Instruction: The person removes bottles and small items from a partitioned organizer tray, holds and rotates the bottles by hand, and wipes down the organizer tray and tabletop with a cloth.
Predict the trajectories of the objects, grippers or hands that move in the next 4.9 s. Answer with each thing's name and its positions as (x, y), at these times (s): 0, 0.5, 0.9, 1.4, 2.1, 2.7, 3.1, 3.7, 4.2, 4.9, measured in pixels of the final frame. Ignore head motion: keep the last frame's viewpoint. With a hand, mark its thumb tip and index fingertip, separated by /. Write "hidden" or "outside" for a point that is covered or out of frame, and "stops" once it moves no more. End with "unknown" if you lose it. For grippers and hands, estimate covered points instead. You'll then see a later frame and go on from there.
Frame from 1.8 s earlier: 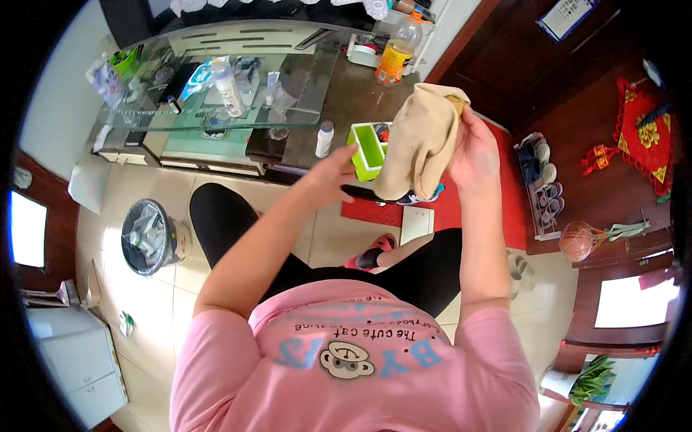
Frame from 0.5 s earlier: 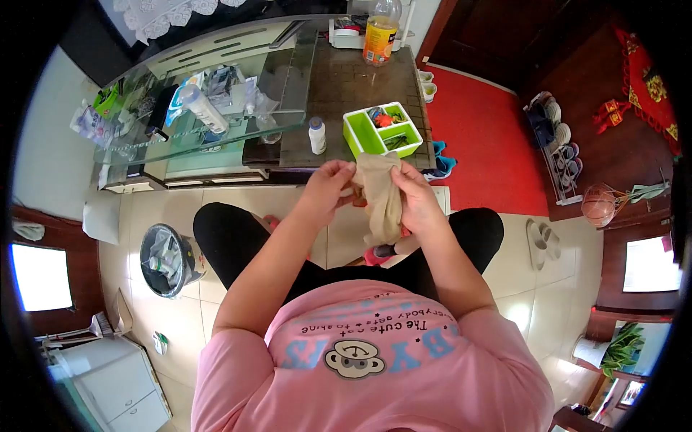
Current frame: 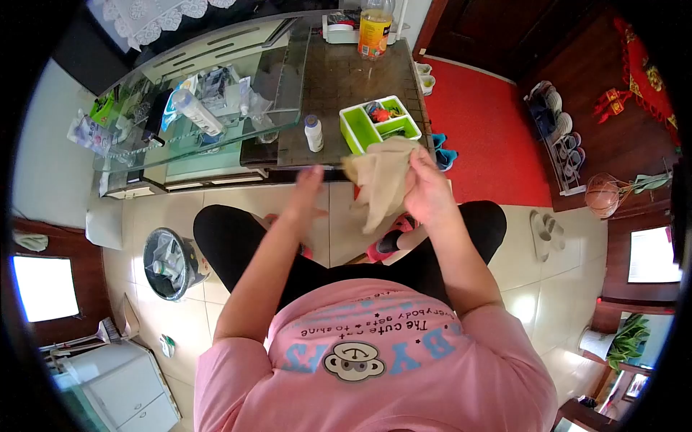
beige cloth: (383, 178) (376, 199) (360, 111) (349, 114) (353, 143) hidden hidden hidden hidden (351, 127)
left hand: (317, 167)/(317, 170) (368, 189)/(367, 179) (371, 165)/(341, 137) (374, 151)/(345, 124) (371, 155)/(340, 131) (376, 155)/(341, 117) (373, 152)/(350, 128) (373, 153)/(357, 132) (378, 152)/(348, 122) (374, 151)/(338, 120)
right hand: (414, 151)/(398, 141) (384, 197)/(378, 183) (364, 112)/(372, 96) (350, 114)/(357, 106) (358, 144)/(355, 134) (342, 106)/(341, 118) (329, 131)/(346, 133) (329, 140)/(348, 144) (327, 133)/(351, 139) (335, 131)/(353, 135)

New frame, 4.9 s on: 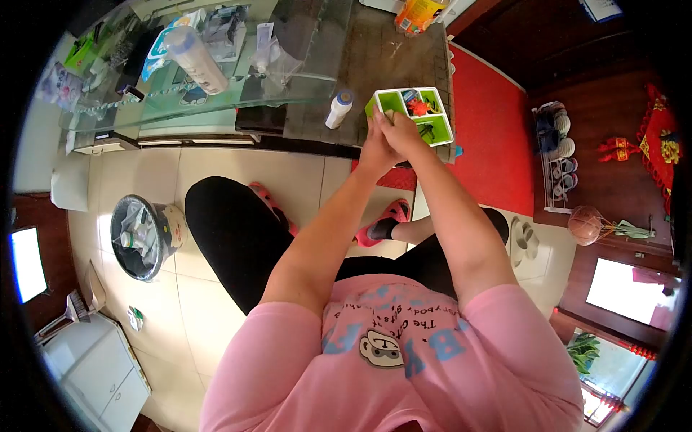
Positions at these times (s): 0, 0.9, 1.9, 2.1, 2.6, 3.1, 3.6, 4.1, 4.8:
beige cloth: (389, 116) (403, 121) (522, 138) (522, 143) (537, 154) (534, 165) (500, 142) (478, 127) (472, 152)
green and white organizer tray: (411, 119) (416, 116) (417, 117) (418, 121) (460, 98) (328, 5) outside (291, 4) (291, 4)
small white bottle with blue cap: (338, 109) (338, 109) (338, 109) (338, 109) (338, 109) (338, 109) (338, 109) (338, 109) (359, 144)
left hand: (412, 151)/(377, 104) (413, 151)/(373, 104) (409, 136)/(403, 126) (409, 145)/(408, 135) (456, 148)/(450, 134) (344, 26)/(339, 25) (315, 5)/(306, 14) (354, 142)/(325, 128) (370, 150)/(367, 142)
right hand: (372, 117)/(386, 123) (408, 105)/(413, 107) (552, 132)/(538, 121) (553, 138)/(541, 126) (572, 151)/(559, 137) (569, 157)/(554, 143) (531, 126)/(516, 119) (508, 109)/(493, 104) (509, 132)/(491, 121)

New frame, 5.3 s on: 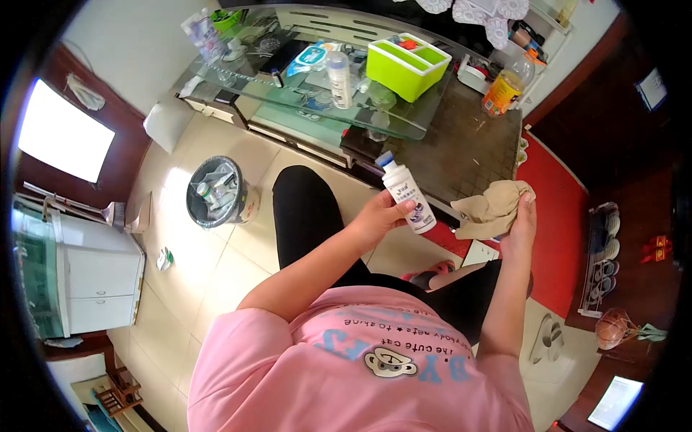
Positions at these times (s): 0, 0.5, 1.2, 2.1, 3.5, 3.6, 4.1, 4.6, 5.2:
beige cloth: (492, 210) (477, 208) (482, 214) (458, 226) (435, 220) (430, 220) (446, 219) (520, 192) (469, 92)
small white bottle with blue cap: (407, 194) (386, 187) (390, 186) (400, 195) (235, 169) (222, 187) hidden hidden hidden
left hand: (410, 200)/(416, 194) (392, 199)/(396, 180) (398, 197)/(399, 187) (408, 201)/(411, 197) (245, 169)/(239, 167) (228, 182)/(224, 182) (249, 181)/(246, 174) (413, 151)/(423, 142) (413, 130)/(416, 121)
right hand: (529, 192)/(517, 182) (517, 187)/(504, 177) (520, 196)/(508, 184) (484, 205)/(472, 198) (466, 193)/(460, 189) (460, 192)/(453, 186) (475, 199)/(469, 190) (535, 183)/(532, 178) (482, 81)/(481, 82)

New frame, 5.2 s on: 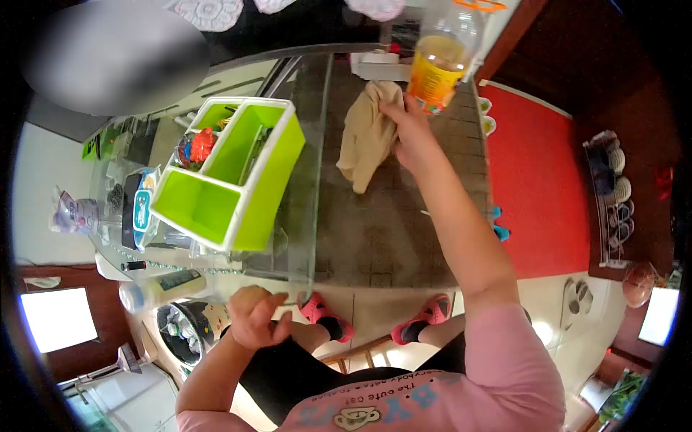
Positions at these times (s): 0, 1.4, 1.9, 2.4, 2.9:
beige cloth: (369, 132) (306, 103) (315, 270) (359, 130) (338, 138)
right hand: (384, 100)/(386, 94) (297, 114)/(288, 97) (326, 279)/(310, 279) (363, 116)/(347, 97) (337, 146)/(322, 126)

